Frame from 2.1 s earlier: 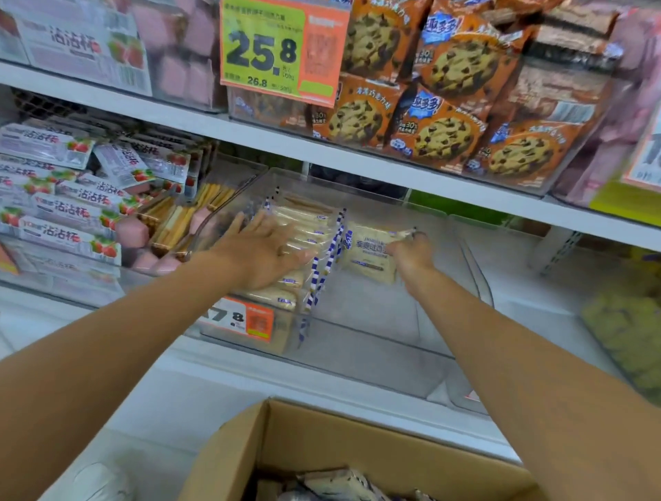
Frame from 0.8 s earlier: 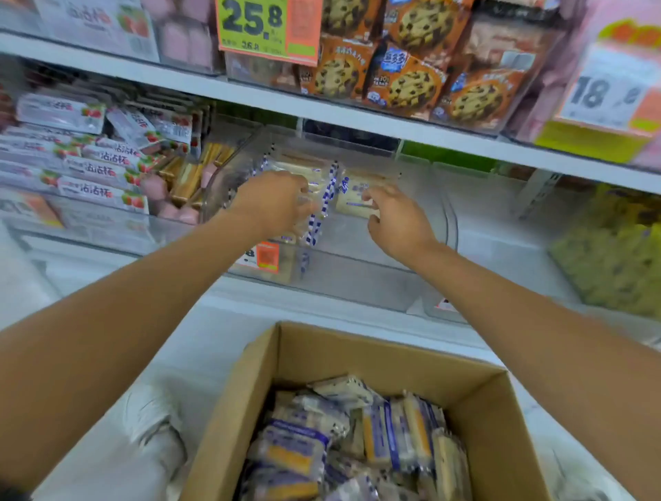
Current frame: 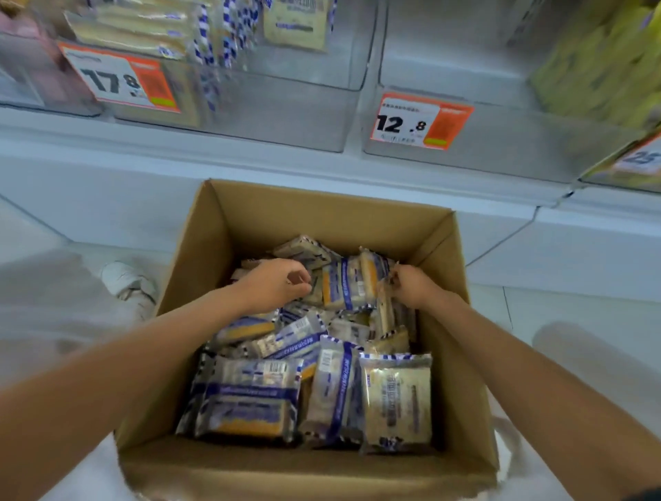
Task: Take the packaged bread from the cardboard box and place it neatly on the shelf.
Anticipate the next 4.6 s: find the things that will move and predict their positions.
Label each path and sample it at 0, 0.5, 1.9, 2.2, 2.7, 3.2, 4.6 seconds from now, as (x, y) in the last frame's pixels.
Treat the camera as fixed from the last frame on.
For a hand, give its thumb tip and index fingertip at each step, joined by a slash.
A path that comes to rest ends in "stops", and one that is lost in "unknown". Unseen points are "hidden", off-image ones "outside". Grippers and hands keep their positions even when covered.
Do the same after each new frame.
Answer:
blue-trimmed bread packet: (387, 306) (329, 272) (285, 280) (284, 271) (257, 241) hidden hidden
blue-trimmed bread packet: (390, 343) (390, 343) (387, 341) (346, 297) (293, 242) outside (287, 14)
left hand: (313, 286)/(311, 285) (319, 271)/(327, 262) (278, 274)/(283, 268) (277, 265)/(279, 261) (281, 223)/(287, 232) outside (266, 165)/(252, 178)
right hand: (381, 292)/(386, 289) (340, 256)/(348, 234) (376, 345)/(365, 346) (350, 259)/(344, 258) (302, 238)/(313, 223) outside (307, 192)/(296, 182)

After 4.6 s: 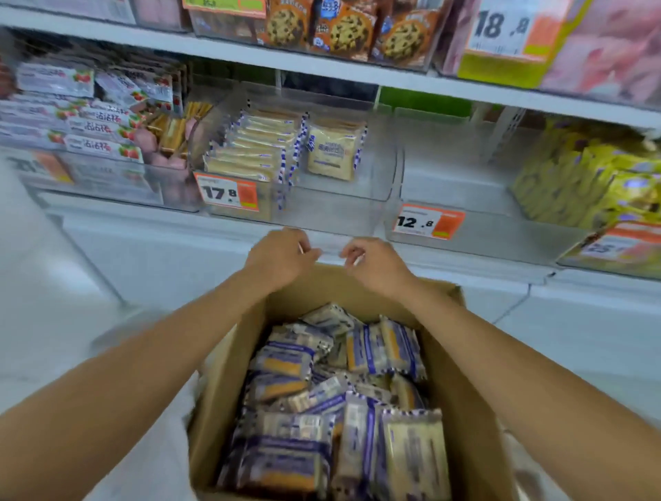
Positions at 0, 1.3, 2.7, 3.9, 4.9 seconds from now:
blue-trimmed bread packet: (401, 348) (321, 315) (318, 300) hidden hidden
blue-trimmed bread packet: (366, 349) (375, 348) (333, 314) (329, 164) (331, 167)
left hand: (321, 250)/(309, 258) (315, 321)/(317, 309) (328, 300)/(301, 293) (283, 154)/(277, 154) (319, 259)/(313, 258)
right hand: (347, 269)/(339, 261) (387, 333)/(394, 325) (337, 307)/(354, 291) (324, 179)/(335, 131) (353, 271)/(346, 259)

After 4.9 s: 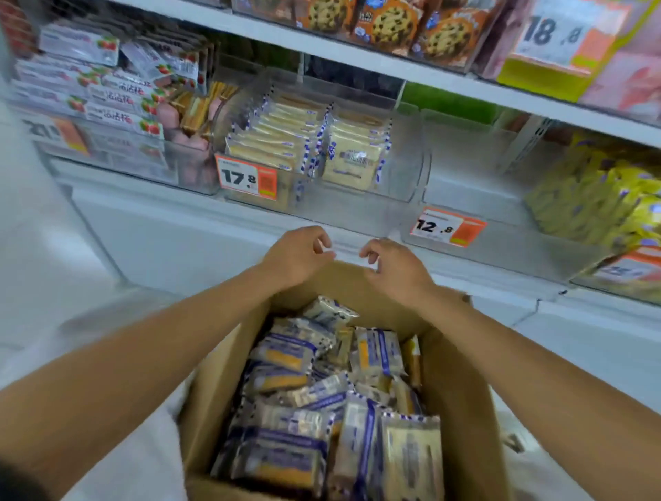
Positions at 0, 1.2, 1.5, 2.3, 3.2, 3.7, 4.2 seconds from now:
blue-trimmed bread packet: (329, 312) (314, 317) (305, 327) (309, 295) (318, 263) (323, 239) hidden
blue-trimmed bread packet: (376, 353) (377, 352) (372, 354) (340, 300) (349, 260) (351, 254) (354, 147)
left hand: (335, 255)/(328, 253) (319, 323)/(319, 318) (310, 339)/(311, 328) (332, 308)/(329, 294) (343, 281)/(347, 265) (344, 253)/(343, 240) (307, 139)/(308, 123)
right hand: (368, 270)/(361, 257) (391, 342)/(388, 327) (376, 363)/(387, 338) (352, 300)/(350, 280) (359, 261)/(357, 235) (355, 251)/(353, 201) (369, 145)/(376, 115)

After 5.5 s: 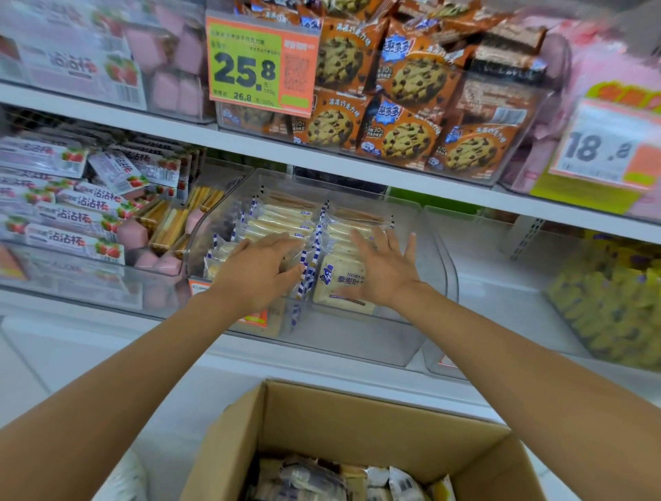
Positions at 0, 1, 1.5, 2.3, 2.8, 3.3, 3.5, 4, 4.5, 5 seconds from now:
blue-trimmed bread packet: hidden outside outside (302, 489) (325, 489) (331, 479) (353, 463) hidden hidden hidden
blue-trimmed bread packet: outside outside outside outside (390, 477) outside outside (382, 353) (344, 297) (345, 302)
left hand: (299, 263)/(304, 241) outside (356, 464)/(349, 463) (290, 451)/(301, 459) (300, 452)/(323, 466) outside outside/(347, 478) (381, 362)/(335, 291) (329, 294)/(326, 263) (323, 290)/(327, 261)
right hand: (334, 289)/(355, 228) outside (389, 493)/(378, 486) outside outside/(414, 490) outside/(392, 452) outside/(397, 439) (393, 366)/(413, 292) (373, 295)/(372, 270) (362, 300)/(355, 254)

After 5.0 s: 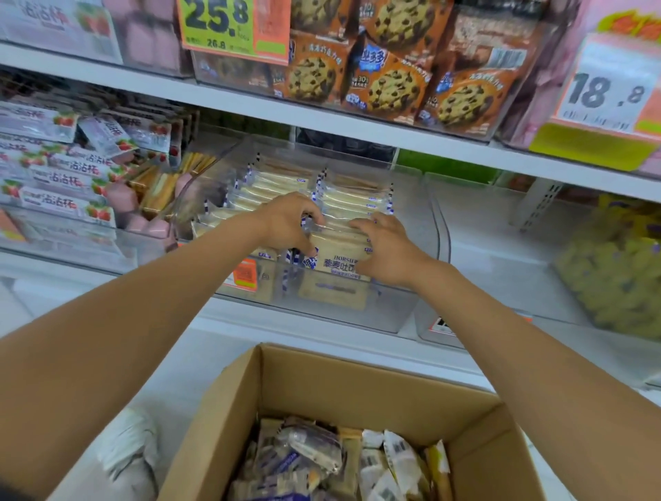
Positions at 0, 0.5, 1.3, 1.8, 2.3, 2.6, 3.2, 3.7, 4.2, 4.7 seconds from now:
blue-trimmed bread packet: (338, 269) (340, 274) (346, 283) stops
blue-trimmed bread packet: outside outside (302, 497) outside (369, 488) (371, 444) (310, 481) (319, 443) (310, 423) (320, 439)
blue-trimmed bread packet: outside outside outside outside outside outside outside outside (362, 458) (361, 474)
left hand: (316, 256)/(321, 228) (340, 297)/(337, 286) outside/(308, 496) outside/(321, 493) outside/(342, 486) (332, 446)/(341, 464) outside/(309, 480) (314, 447)/(335, 453) (336, 482)/(336, 442) (348, 478)/(354, 452)
right hand: (355, 267)/(349, 221) (371, 307)/(364, 293) (365, 495)/(359, 470) outside/(369, 470) outside/(388, 480) (395, 476)/(404, 441) outside (351, 485)/(343, 457) (372, 452)/(380, 452) (355, 457)/(366, 382)

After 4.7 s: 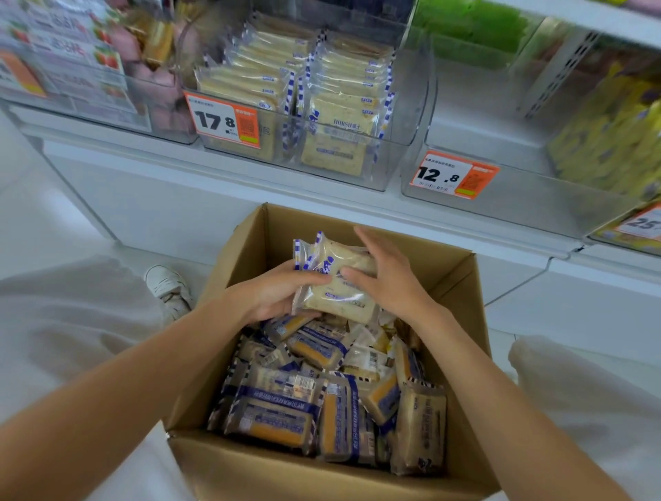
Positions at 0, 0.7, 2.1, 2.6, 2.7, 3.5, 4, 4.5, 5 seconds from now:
blue-trimmed bread packet: (315, 271) (337, 56) (342, 109) (333, 118) (331, 119) (330, 107) stops
blue-trimmed bread packet: (343, 281) (346, 68) (331, 143) (328, 151) (326, 154) (323, 142) stops
blue-trimmed bread packet: (312, 292) (312, 292) (312, 292) (312, 292) (312, 292) (315, 294) (333, 293) (316, 292) (329, 273)
left hand: (334, 286)/(340, 276) (337, 97)/(317, 74) (326, 111)/(339, 99) (315, 98)/(312, 73) (310, 102)/(306, 74) (300, 311)/(300, 281) (327, 282)/(329, 282) (312, 301)/(310, 282) (315, 272)/(293, 267)
right hand: (340, 272)/(353, 226) (341, 92)/(373, 56) (365, 97)/(358, 100) (338, 87)/(373, 79) (336, 90)/(371, 81) (368, 316)/(362, 309) (348, 300)/(362, 270) (329, 283)/(342, 243) (354, 275)/(351, 267)

